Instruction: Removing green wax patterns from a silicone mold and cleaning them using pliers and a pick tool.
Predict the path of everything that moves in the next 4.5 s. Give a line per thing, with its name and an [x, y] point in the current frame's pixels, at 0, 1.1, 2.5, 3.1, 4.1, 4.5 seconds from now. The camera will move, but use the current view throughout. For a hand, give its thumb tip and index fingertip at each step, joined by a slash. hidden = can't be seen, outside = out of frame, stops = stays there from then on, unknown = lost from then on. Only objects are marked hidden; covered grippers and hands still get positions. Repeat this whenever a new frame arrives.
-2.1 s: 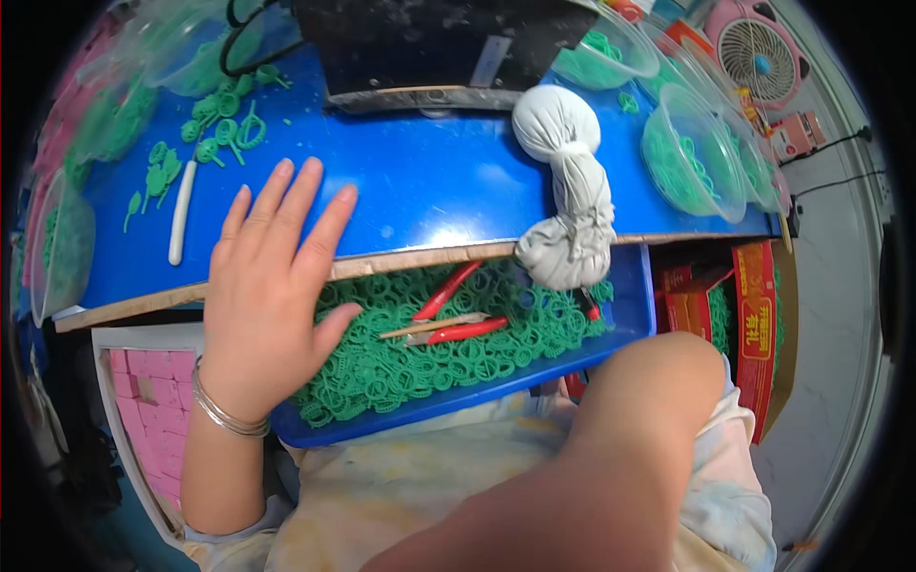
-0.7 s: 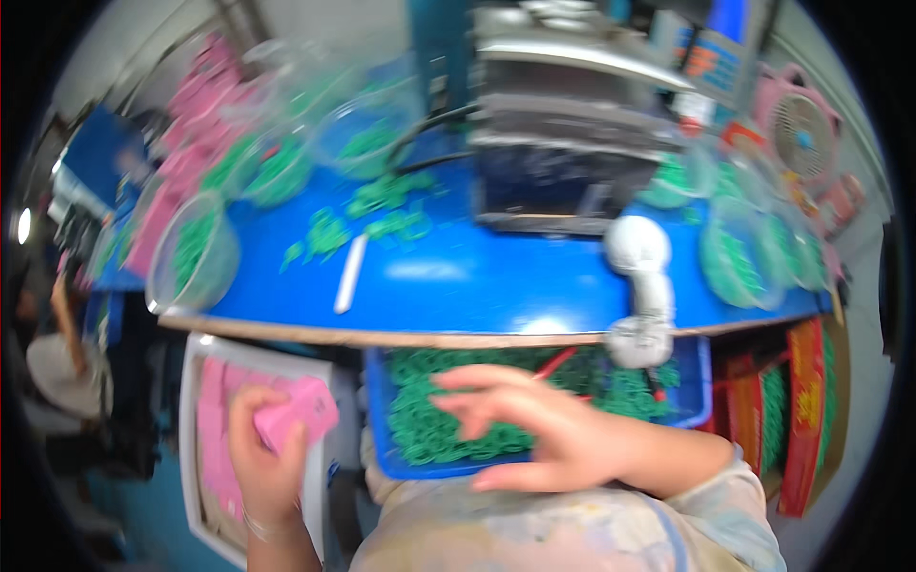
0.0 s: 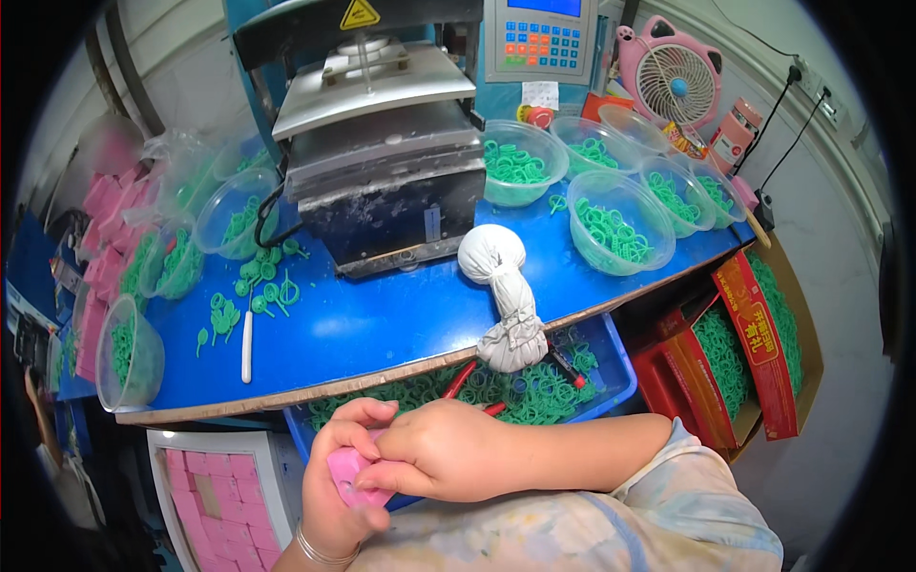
pink silicone mold: [355, 479] [368, 467] [364, 424] [325, 465] [325, 437] [321, 493]
pink and yellow mold insert: hidden [380, 335] [393, 356] stops
green wax ring: hidden hidden [354, 430] [341, 452] [374, 450] [387, 448]
wooden pick: [429, 417] [429, 417] hidden [376, 435] [385, 434] [389, 434]
left hand: [402, 517]/[368, 446] [334, 462]/[368, 436] [390, 457]/[322, 391] [240, 417]/[320, 400] [356, 447]/[313, 396] [319, 476]/[305, 453]
right hand: [369, 484]/[397, 470] [386, 348]/[399, 334] [402, 391]/[354, 410] [361, 447]/[334, 418] [371, 465]/[361, 448] [405, 456]/[396, 434]

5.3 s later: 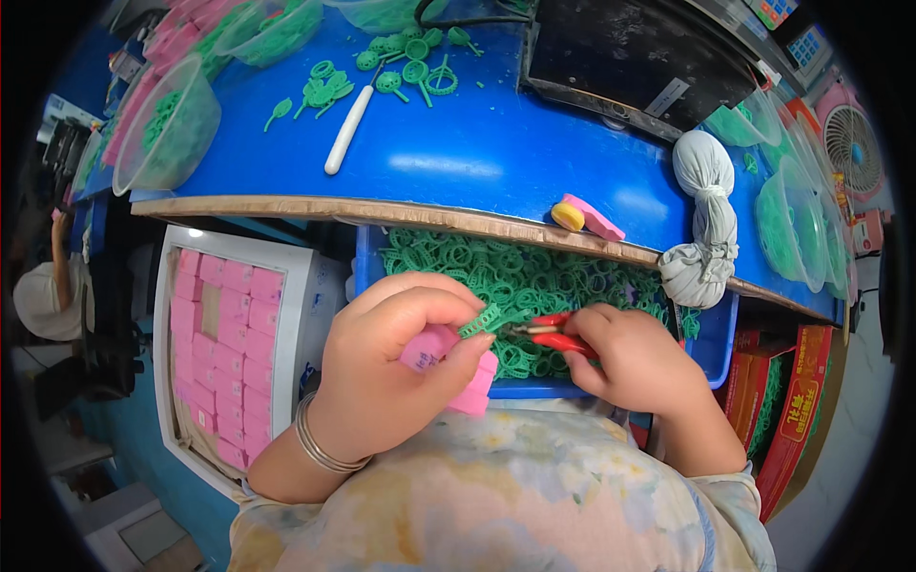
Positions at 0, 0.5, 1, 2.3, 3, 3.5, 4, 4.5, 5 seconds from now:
pink silicone mold: [451, 369] [452, 412] [456, 413] [473, 412] [433, 384] [516, 354] [534, 364] [549, 437] [545, 442]
pink and yellow mold insert: [585, 217] [585, 217] [585, 217] [585, 217] [585, 217] [537, 320] [530, 334] [569, 411] [573, 407]
green wax ring: [482, 322] [471, 316] [470, 332] [636, 303] hidden hidden hidden hidden hidden
red-handled pliers: [547, 332] [567, 330] [579, 342] [587, 331] [587, 331] hidden hidden hidden hidden
left hand: [478, 341]/[465, 319] [457, 330]/[457, 321] [472, 343]/[468, 336] [492, 403]/[513, 330] [438, 380]/[468, 330] [499, 337]/[512, 288] [505, 348]/[524, 302] [544, 428]/[532, 393] [540, 432]/[538, 398]
right hand: [577, 352]/[583, 338] [582, 365]/[572, 362] [570, 364]/[588, 362] [678, 304]/[681, 300] [763, 186]/[771, 196] [588, 337]/[582, 290] [526, 415]/[558, 336] [532, 271]/[556, 348] [526, 330]/[548, 359]

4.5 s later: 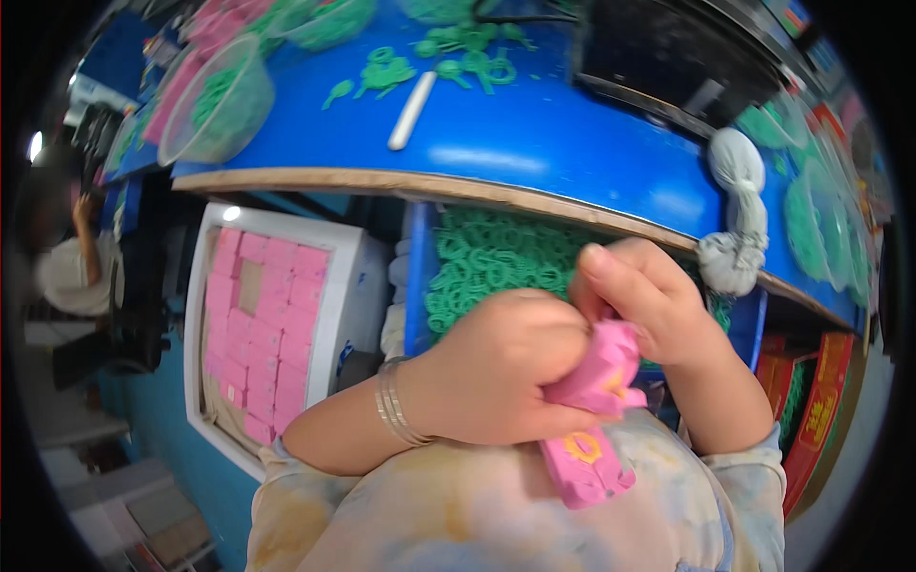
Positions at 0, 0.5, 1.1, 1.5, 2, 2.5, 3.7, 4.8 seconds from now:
pink silicone mold: [594, 408] [589, 413] [579, 325] [561, 333] [579, 336] [578, 333] [572, 312] [442, 93]
clear plastic plate: hidden hidden hidden hidden hidden hidden [711, 15] [735, 148]
left hand: [586, 402]/[577, 366] [582, 406]/[583, 371] [589, 326]/[562, 271] [581, 323]/[570, 277] [582, 347]/[592, 280] [576, 350]/[574, 292] [592, 356]/[583, 255] [552, 207]/outside
right hand: [587, 244]/[602, 322] [580, 298]/[594, 334] [608, 324]/[597, 293] [576, 347]/[571, 319] [583, 329]/[573, 294] [589, 324]/[580, 296] [570, 345]/[613, 312] [795, 283]/[724, 177]

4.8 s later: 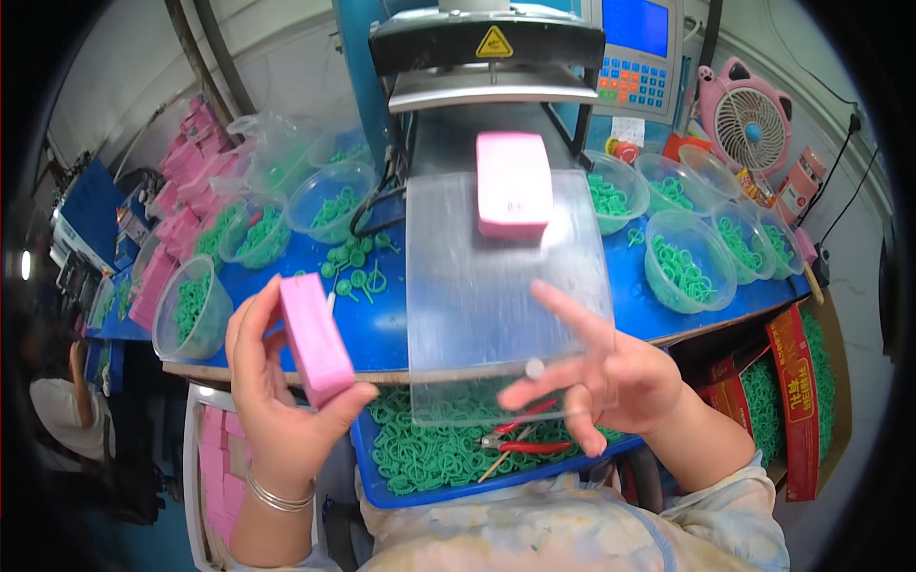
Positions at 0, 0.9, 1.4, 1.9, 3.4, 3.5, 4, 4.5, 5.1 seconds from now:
pink silicone mold: [316, 340] [503, 406] [523, 180] [481, 112] hidden hidden hidden hidden hidden
clear plastic plate: [508, 293] [559, 396] [515, 300] [490, 162] [491, 176] [490, 164] stops
pink silicone mold: [512, 183] [446, 314] [459, 327] [453, 326] [448, 328] [447, 329] [304, 399] [242, 444] hidden
left hand: [386, 384]/[289, 282] [502, 450]/[510, 443] [472, 360]/[457, 312] [478, 356]/[445, 301] [472, 356]/[438, 291] [473, 355]/[431, 290] [334, 417]/[294, 401] [245, 455]/[242, 445] [229, 475]/[219, 459]
right hand: [606, 354]/[533, 304] [534, 477]/[518, 481] [647, 360]/[546, 288] [581, 171]/[546, 226] [562, 161]/[550, 217] [563, 160]/[551, 213] [596, 143]/[593, 182] [608, 146]/[605, 176] [619, 193]/[604, 217]

